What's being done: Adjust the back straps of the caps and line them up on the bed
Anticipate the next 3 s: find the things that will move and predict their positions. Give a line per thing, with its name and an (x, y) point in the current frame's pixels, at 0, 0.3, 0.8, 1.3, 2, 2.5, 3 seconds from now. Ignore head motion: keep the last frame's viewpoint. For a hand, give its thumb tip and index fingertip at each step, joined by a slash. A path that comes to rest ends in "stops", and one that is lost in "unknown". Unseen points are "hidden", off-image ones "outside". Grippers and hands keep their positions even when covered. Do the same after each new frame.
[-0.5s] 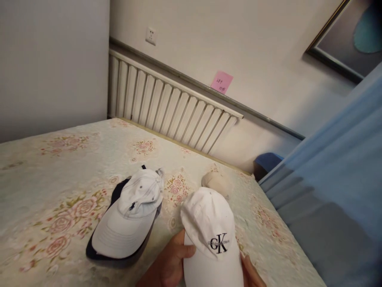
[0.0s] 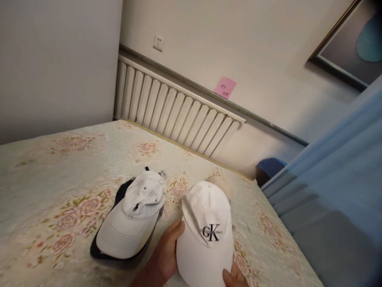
white cap with CK logo: (207, 234) (198, 188) (186, 181) (190, 175) (190, 182) hidden hidden
left hand: (186, 223)/(195, 216) (176, 221)/(182, 225) (180, 225)/(182, 227) (183, 227)/(181, 229) (185, 229)/(183, 232) (186, 231)/(185, 234) (186, 232)/(186, 234)
right hand: (225, 263)/(221, 234) (214, 226)/(215, 211) (193, 196)/(194, 189) (195, 189)/(198, 182) (195, 196)/(197, 193) unknown

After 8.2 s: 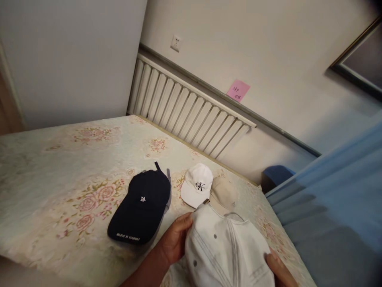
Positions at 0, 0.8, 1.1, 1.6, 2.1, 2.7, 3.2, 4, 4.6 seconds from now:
light gray cap with polo logo and metal buckle: (227, 252) (230, 255) (228, 254) (216, 247) (239, 281) outside outside outside outside
left hand: (194, 219)/(202, 213) (196, 230)/(207, 222) (196, 226)/(205, 215) (188, 215)/(195, 207) (219, 267)/(222, 256) outside outside outside outside
right hand: (264, 250)/(253, 232) (263, 251)/(256, 234) (260, 246)/(256, 236) (244, 223)/(243, 220) (267, 263)/(263, 258) outside outside outside outside

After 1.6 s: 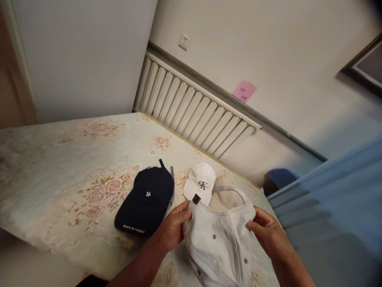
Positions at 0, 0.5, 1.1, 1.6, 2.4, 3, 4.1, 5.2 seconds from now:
light gray cap with polo logo and metal buckle: (219, 243) (241, 276) outside outside outside outside outside outside
left hand: (192, 211)/(199, 204) (222, 262)/(224, 252) outside outside outside outside outside outside
right hand: (246, 222)/(246, 219) (268, 262)/(264, 257) outside outside outside outside outside outside

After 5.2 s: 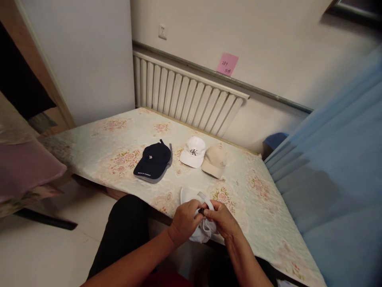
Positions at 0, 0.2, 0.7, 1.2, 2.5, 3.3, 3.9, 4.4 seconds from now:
light gray cap with polo logo and metal buckle: (200, 221) (200, 221) (201, 210) (203, 154) (185, 204) (177, 205) stops
left hand: (202, 213)/(202, 210) (202, 213)/(202, 210) (194, 183)/(192, 183) (205, 122)/(202, 122) (181, 195)/(181, 191) (170, 200)/(171, 195) stops
right hand: (204, 212)/(203, 208) (205, 211)/(203, 209) (231, 178)/(226, 181) (241, 126)/(237, 129) (209, 186)/(207, 182) (178, 197)/(181, 202) (176, 199)/(181, 204) (176, 199)/(181, 205)

